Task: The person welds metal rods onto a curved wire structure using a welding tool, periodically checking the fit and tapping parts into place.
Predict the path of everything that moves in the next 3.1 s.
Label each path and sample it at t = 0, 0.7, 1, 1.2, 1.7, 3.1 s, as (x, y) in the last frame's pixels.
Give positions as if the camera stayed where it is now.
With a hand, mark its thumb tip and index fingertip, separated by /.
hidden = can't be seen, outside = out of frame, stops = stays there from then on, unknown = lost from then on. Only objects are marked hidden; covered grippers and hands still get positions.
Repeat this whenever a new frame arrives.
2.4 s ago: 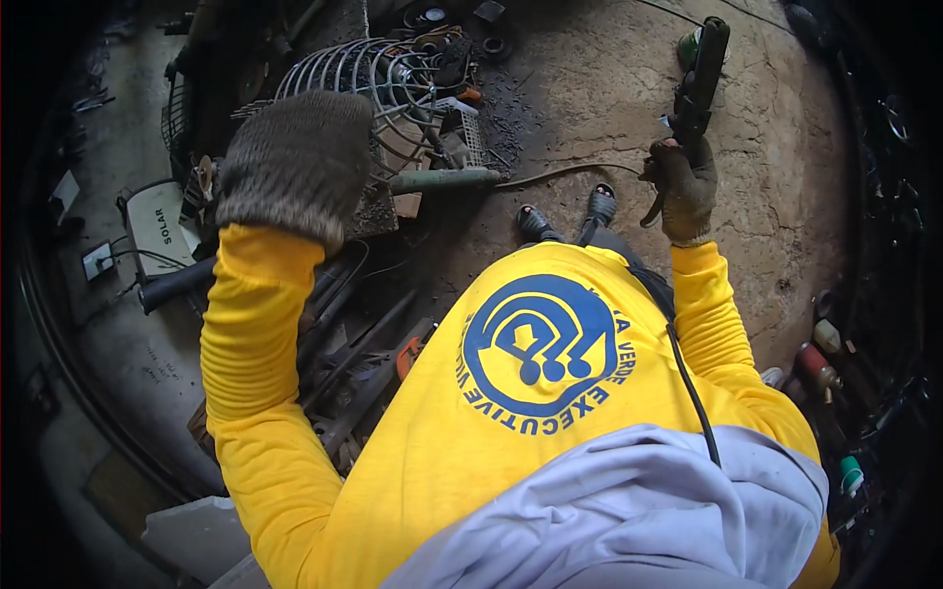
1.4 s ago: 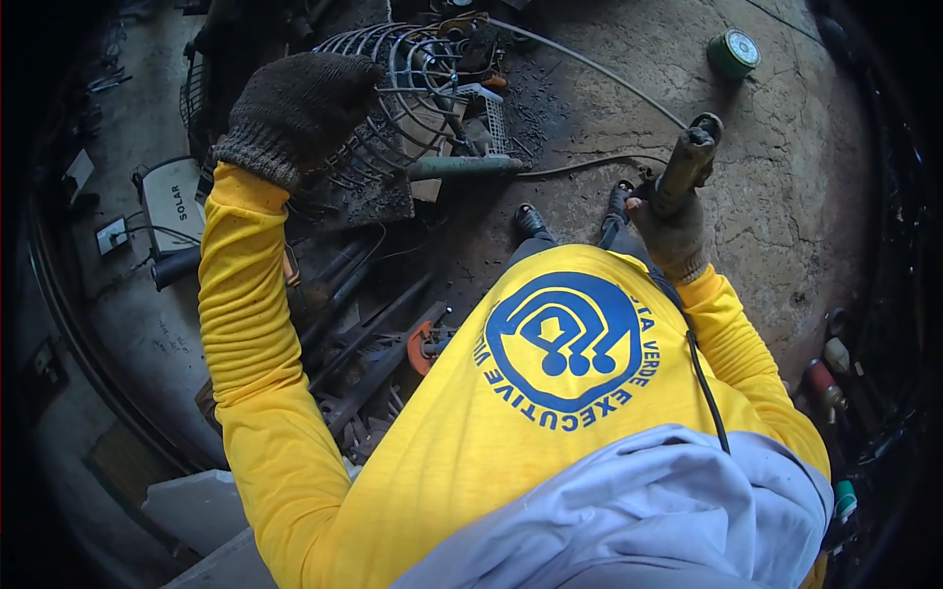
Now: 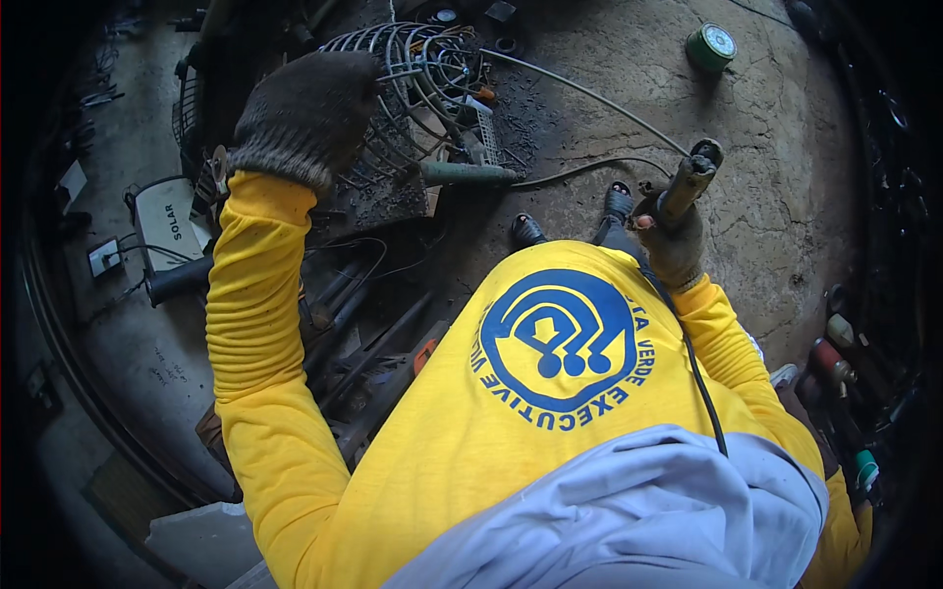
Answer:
welding electrode holder with electrode: (688, 184) (673, 196) (661, 203) (656, 212) (641, 225) (646, 214)
short thin metal rod: (401, 74) (401, 72) (408, 68) (404, 69) (401, 69) (408, 92)
left hand: (370, 82)/(361, 77) (371, 76)/(371, 61) (375, 71)/(375, 58) (375, 69)/(378, 57) (380, 60)/(371, 52) (375, 102)/(376, 92)
right hand: (634, 217)/(646, 195) (626, 221)/(638, 192) (616, 229)/(631, 198) (609, 240)/(624, 218) (589, 254)/(608, 236) (605, 252)/(612, 222)

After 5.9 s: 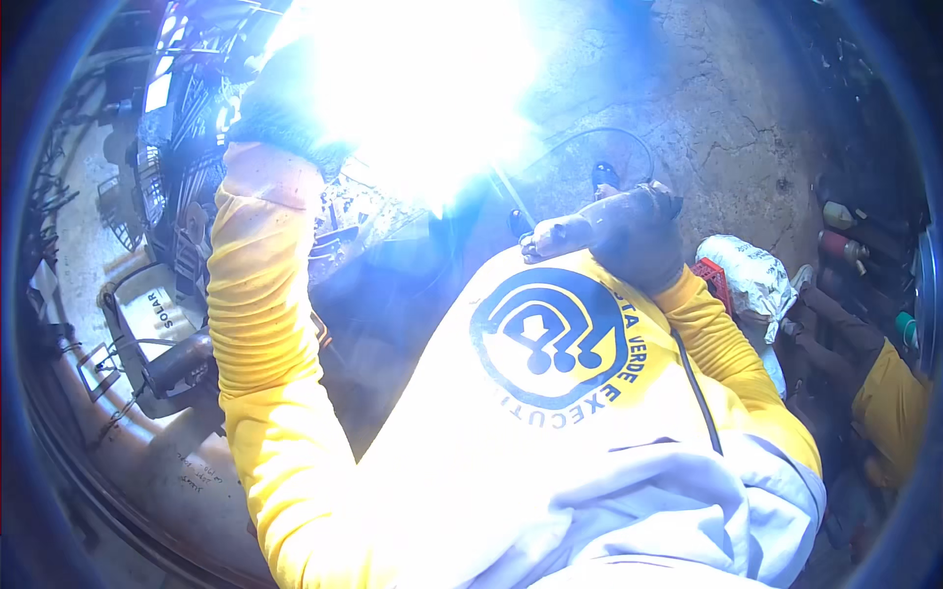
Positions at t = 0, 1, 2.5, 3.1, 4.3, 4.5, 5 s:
welding electrode holder with electrode: (592, 225) (612, 220) (610, 217) (604, 211) stops
left hand: (382, 65)/(376, 48) (386, 57)/(385, 51) (385, 58)/(380, 53) (384, 57)/(385, 40) (393, 56)/(393, 35) (402, 52)/(399, 32) (369, 68)/(390, 37)

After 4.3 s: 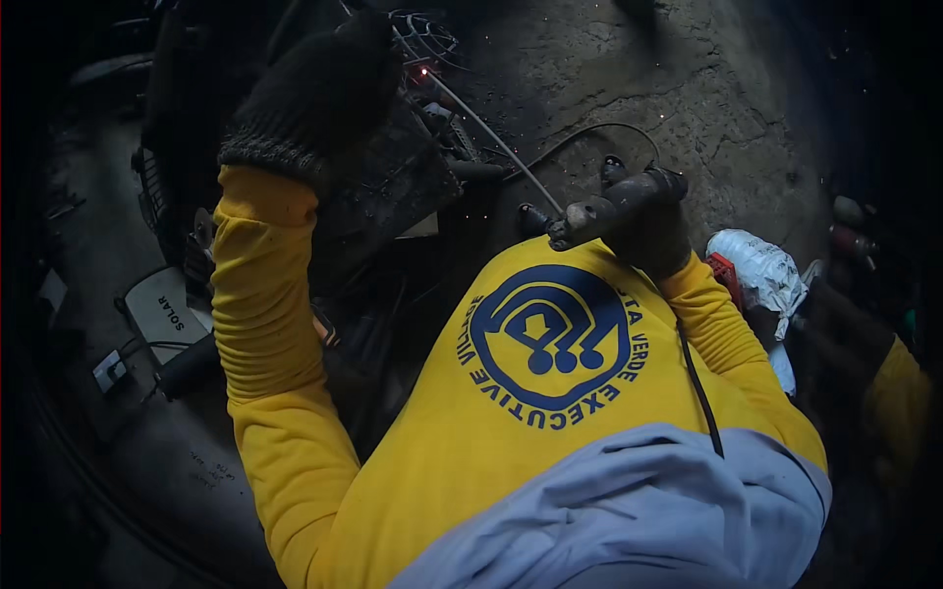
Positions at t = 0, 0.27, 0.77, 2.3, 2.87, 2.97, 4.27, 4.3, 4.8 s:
welding electrode holder with electrode: (614, 208) (614, 205) (609, 205) (615, 196) (627, 195) (626, 195) (655, 194) (656, 195) (658, 187)
left hand: (379, 63)/(378, 41) (388, 60)/(384, 39) (356, 78)/(374, 45) (357, 86)/(367, 41) (371, 75)/(379, 43) (374, 71)/(378, 48) (377, 62)/(378, 40) (380, 62)/(382, 40) (377, 71)/(379, 51)
right hand: (599, 217)/(604, 202) (603, 214)/(602, 193) (600, 203)/(601, 190) (596, 208)/(601, 189) (605, 207)/(611, 199) (606, 208)/(610, 194) (626, 195)/(625, 196) (632, 193)/(629, 191) (635, 202)/(637, 184)

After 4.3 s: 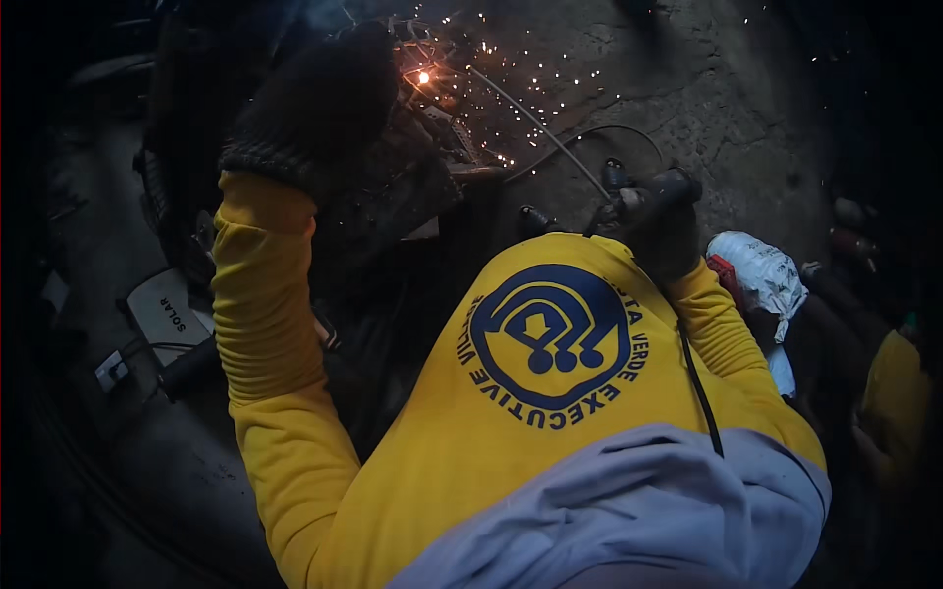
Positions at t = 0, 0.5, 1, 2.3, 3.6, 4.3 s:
welding electrode holder with electrode: (648, 200) (651, 192) (689, 172) (672, 0) (609, 7) outside
short thin metal rod: hidden hidden hidden (440, 161) (566, 88) (516, 170)
left hand: (365, 74)/(366, 51) (362, 84)/(363, 64) (390, 69)/(370, 68) (445, 204)/(425, 211) (600, 157)/(576, 142) (521, 203)/(501, 194)
right hand: (624, 199)/(621, 197) (627, 208)/(629, 189) (656, 201)/(665, 169) (680, 39)/(659, 6) (657, 56)/(616, 37) (618, 24)/(596, 8)

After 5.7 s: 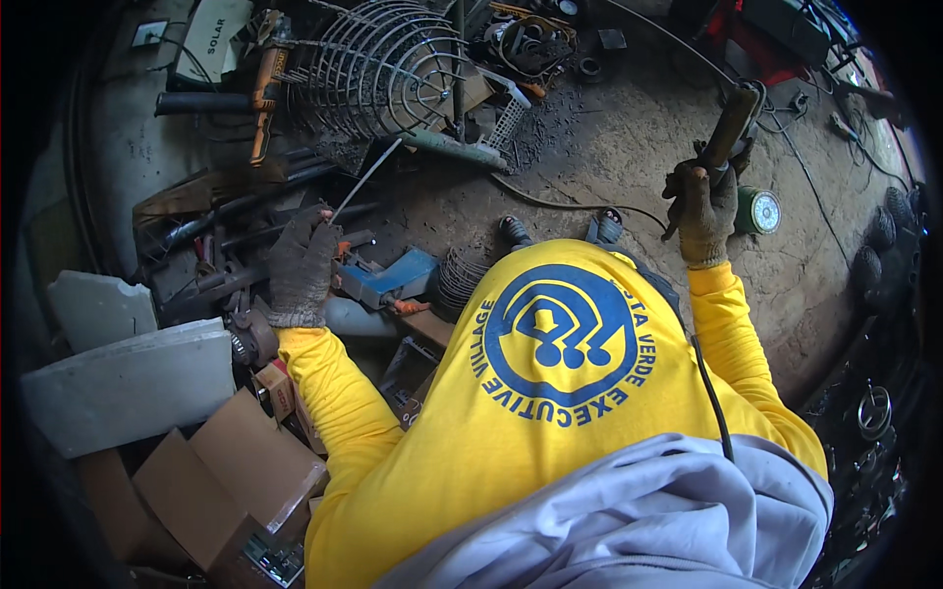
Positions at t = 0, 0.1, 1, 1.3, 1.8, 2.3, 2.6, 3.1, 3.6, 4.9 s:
welding electrode holder with electrode: (728, 131) (720, 131) (716, 144) (711, 137) (702, 130) (712, 141) (719, 144) (675, 137) (685, 89) (698, 82)
short thin metal rod: (365, 180) (366, 183) (395, 179) (406, 190) (424, 202) (464, 243) (471, 280) (456, 263) (471, 307) (521, 288)
left hand: (331, 227)/(331, 216) (331, 230)/(331, 218) (361, 220)/(360, 207) (372, 232)/(367, 220) (392, 238)/(390, 229) (441, 263)/(438, 262) (458, 303)/(462, 309) (445, 281)/(447, 288) (470, 323)/(473, 329) (521, 312)/(522, 314)
right hand: (697, 166)/(696, 154) (689, 168)/(688, 153) (687, 182)/(688, 169) (683, 176)/(681, 157) (677, 172)/(675, 155) (687, 183)/(684, 164) (689, 182)/(692, 170) (635, 180)/(643, 155) (651, 143)/(653, 118) (680, 131)/(675, 117)

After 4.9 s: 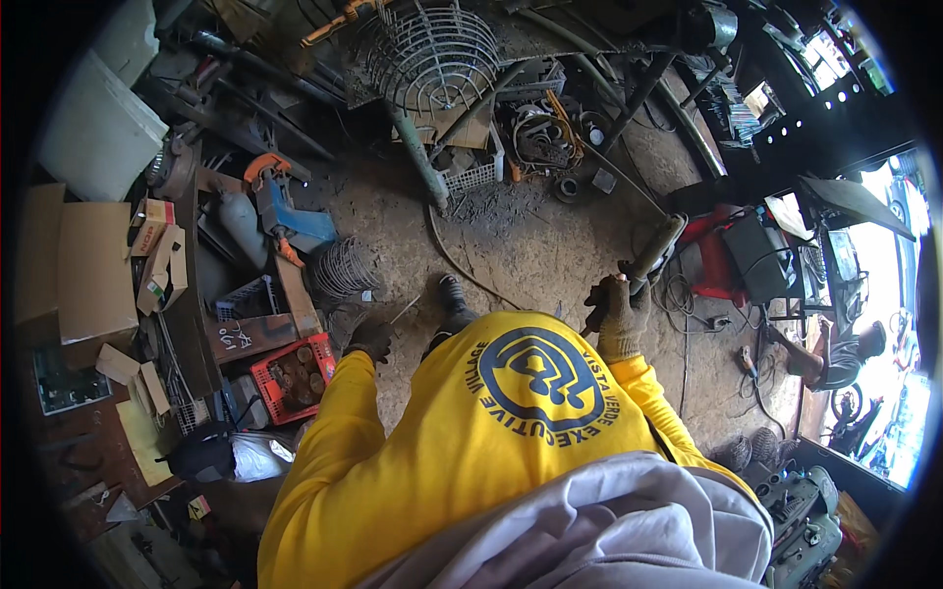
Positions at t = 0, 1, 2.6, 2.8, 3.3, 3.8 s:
welding electrode holder with electrode: (654, 253) (622, 208) (582, 235) (533, 264) (437, 275) (416, 264)
short thin metal rod: (405, 309) (406, 277) hidden hidden (429, 81) (437, 87)
left hand: (392, 327)/(391, 330) (386, 294)/(386, 303) (422, 72)/(428, 62) (425, 71)/(434, 62) stops
right hand: (617, 274)/(620, 264) (581, 232)/(587, 222) (524, 242)/(544, 235) (478, 264)/(503, 256) (408, 270)/(428, 257) (380, 264)/(407, 254)

